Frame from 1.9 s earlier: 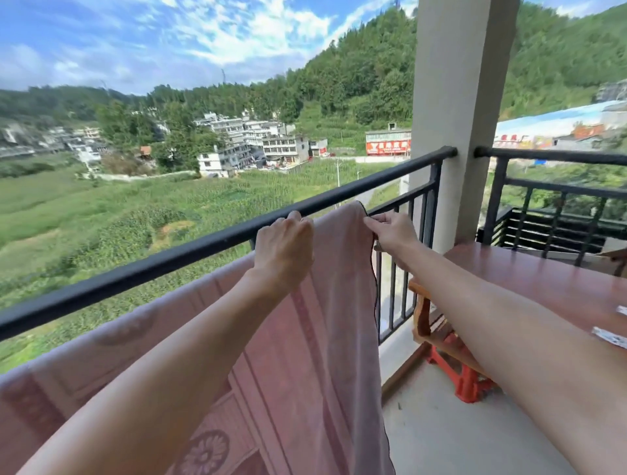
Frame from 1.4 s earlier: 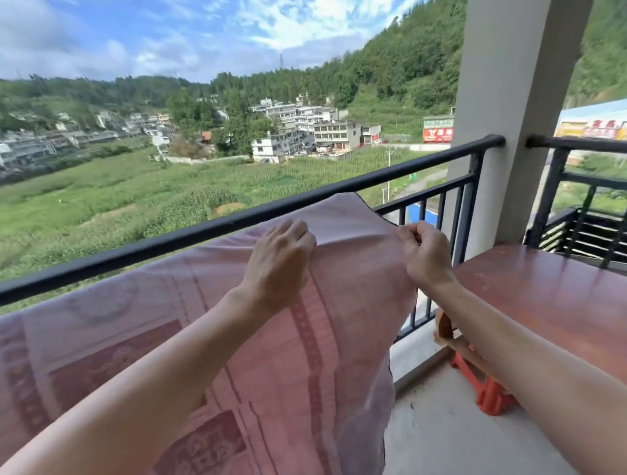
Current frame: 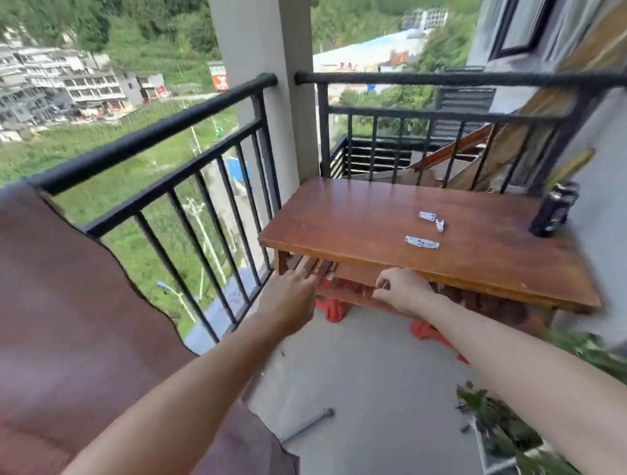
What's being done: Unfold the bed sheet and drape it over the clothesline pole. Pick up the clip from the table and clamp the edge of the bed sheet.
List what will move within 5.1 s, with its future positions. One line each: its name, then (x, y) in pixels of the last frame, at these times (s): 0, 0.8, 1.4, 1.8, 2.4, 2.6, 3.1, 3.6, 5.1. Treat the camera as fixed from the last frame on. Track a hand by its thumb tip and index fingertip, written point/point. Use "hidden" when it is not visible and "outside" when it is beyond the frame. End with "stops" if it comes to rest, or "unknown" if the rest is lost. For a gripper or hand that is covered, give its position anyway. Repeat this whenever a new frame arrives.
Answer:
white plastic clip: (430, 244) (430, 244) (422, 258) (445, 253) (384, 271) (317, 298) outside hidden hidden
white plastic clip: (414, 241) (414, 241) (414, 241) (418, 255) (347, 284) (267, 339) hidden hidden hidden
left hand: (313, 289)/(317, 278) (383, 302)/(383, 300) (383, 303)/(389, 292) (390, 328)/(391, 325) (322, 357)/(319, 348) (253, 394)/(250, 387) outside unknown
right hand: (374, 292)/(377, 292) (452, 307)/(455, 306) (417, 310)/(419, 312) (442, 311)/(441, 308) (379, 318)/(372, 307) (315, 329)/(310, 318) outside unknown

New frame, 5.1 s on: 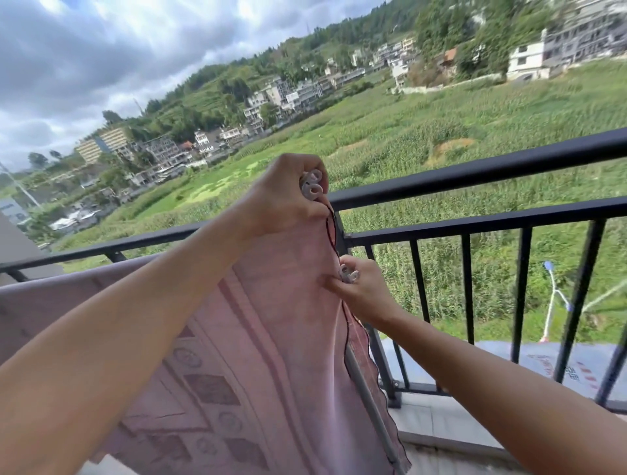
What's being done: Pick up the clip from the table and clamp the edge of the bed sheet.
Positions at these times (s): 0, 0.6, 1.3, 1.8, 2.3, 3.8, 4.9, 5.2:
pink patterned bed sheet: (216, 357) (235, 388) (232, 448) (238, 457) (246, 443) (301, 343) (302, 399) (304, 419)
white plastic clip: (349, 274) (388, 314) (444, 362) (399, 366) (400, 348) (425, 347) stops
white plastic clip: (312, 183) hidden hidden hidden hidden (508, 463) outside outside
left hand: (327, 215)/(322, 200) (327, 272)/(333, 271) (355, 321)/(365, 328) (381, 326)/(380, 323) (400, 311)/(399, 304) (490, 466)/(487, 451) (462, 455)/(473, 456) outside
right hand: (316, 279)/(327, 281) (355, 318)/(362, 312) (451, 364)/(451, 343) (413, 359)/(409, 350) (411, 354)/(410, 319) (525, 472)/(522, 474) outside outside

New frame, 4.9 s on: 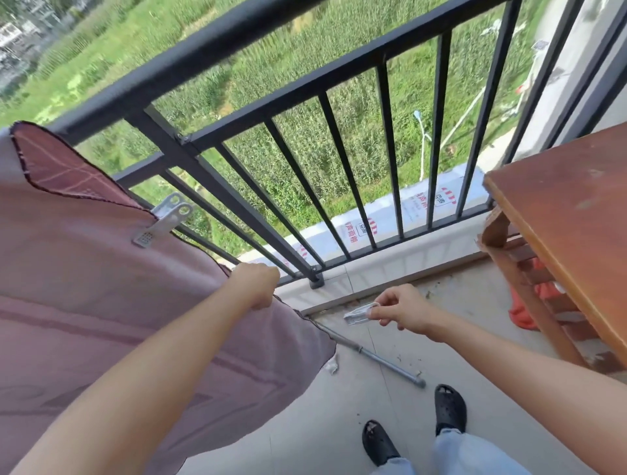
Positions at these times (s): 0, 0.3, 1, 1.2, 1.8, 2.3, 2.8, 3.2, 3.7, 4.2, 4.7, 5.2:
pink patterned bed sheet: (103, 313) (119, 325) (163, 333) (163, 326) (169, 322) (163, 324) (160, 329) (78, 299) stops
white plastic clip: (360, 313) (363, 338) (359, 363) (353, 357) (363, 356) (331, 343) (319, 333) hidden hidden hidden hidden hidden
left hand: (260, 290)/(265, 287) (275, 310)/(280, 311) (296, 319)/(301, 318) (295, 316)/(299, 321) (296, 317)/(300, 324) (297, 320)/(304, 325) (311, 327)/(312, 324) (358, 328)/(368, 323) (608, 394)/(614, 390) outside outside outside
right hand: (366, 315)/(376, 316) (369, 344)/(377, 341) (362, 369)/(367, 366) (357, 363)/(363, 361) (366, 360)/(372, 357) (334, 345)/(340, 346) (318, 346)/(324, 321) (421, 376)/(426, 355) outside outside outside outside

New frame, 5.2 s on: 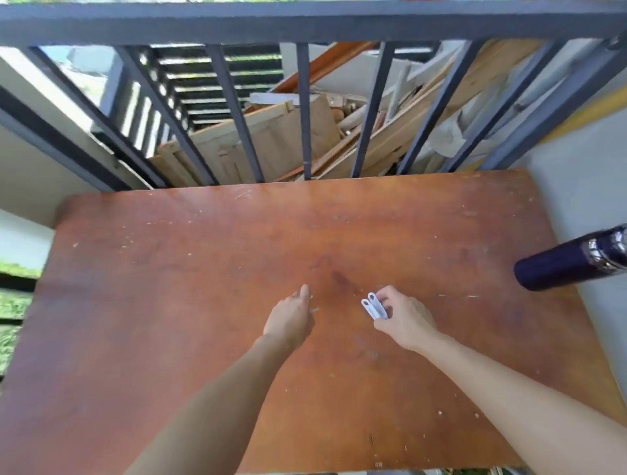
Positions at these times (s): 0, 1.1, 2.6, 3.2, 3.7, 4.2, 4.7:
white plastic clip: (374, 307) outside hidden hidden hidden hidden hidden
left hand: (306, 310)/(306, 302) outside unknown
right hand: (378, 322)/(375, 300) outside unknown

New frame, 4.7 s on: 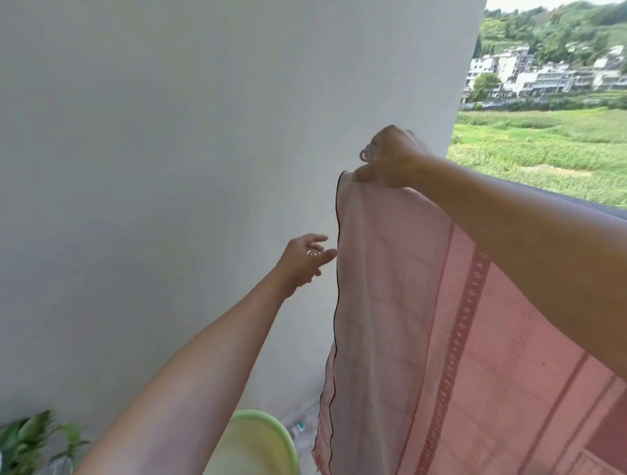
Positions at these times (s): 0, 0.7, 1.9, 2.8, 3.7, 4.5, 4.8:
pink patterned bed sheet: (465, 338) (462, 329) (448, 314) (446, 318) (452, 321) (456, 330) (459, 322)
white plastic clip: (368, 153) (364, 149) (362, 148) (355, 145) (313, 184) (330, 220) (331, 218)
white plastic clip: (312, 254) (317, 250) (315, 259) (313, 262) (320, 271) (315, 266) (308, 278)
left hand: (334, 251)/(326, 240) (342, 228)/(347, 227) (333, 234)/(333, 240) (334, 239)/(332, 243) (344, 244)/(341, 252) (333, 238)/(336, 241) (317, 263)/(323, 254)
right hand: (354, 176)/(375, 165) (352, 168)/(358, 165) (339, 167)/(353, 164) (336, 160)/(349, 164) (302, 174)/(307, 173) (313, 213)/(318, 209) (311, 206)/(322, 198)

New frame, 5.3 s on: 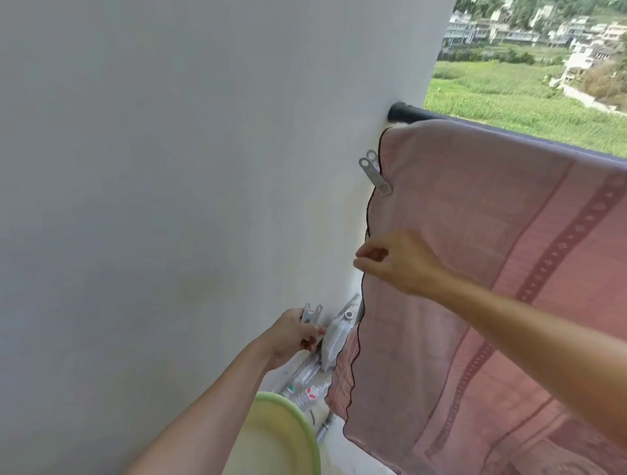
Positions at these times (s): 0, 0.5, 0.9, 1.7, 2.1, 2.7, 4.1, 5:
pink patterned bed sheet: (490, 274) (490, 274) (490, 274) (490, 274) (476, 273) (486, 271) (489, 279) (488, 278)
white plastic clip: (311, 317) (360, 364) (412, 345) (402, 333) (382, 291) (404, 292) (390, 316) (394, 325)
left hand: (315, 335)/(318, 327) (359, 381)/(354, 386) (354, 347)/(347, 323) (360, 313)/(373, 312) (363, 349)/(363, 326) (376, 312)/(379, 299) (341, 304)/(347, 299) (345, 307)/(357, 298)
right hand: (355, 263)/(356, 261) (370, 362)/(371, 355) (415, 339)/(423, 342) (408, 332)/(412, 332) (385, 295)/(391, 296) (405, 294)/(413, 296) (369, 286)/(384, 300) (367, 294)/(385, 314)

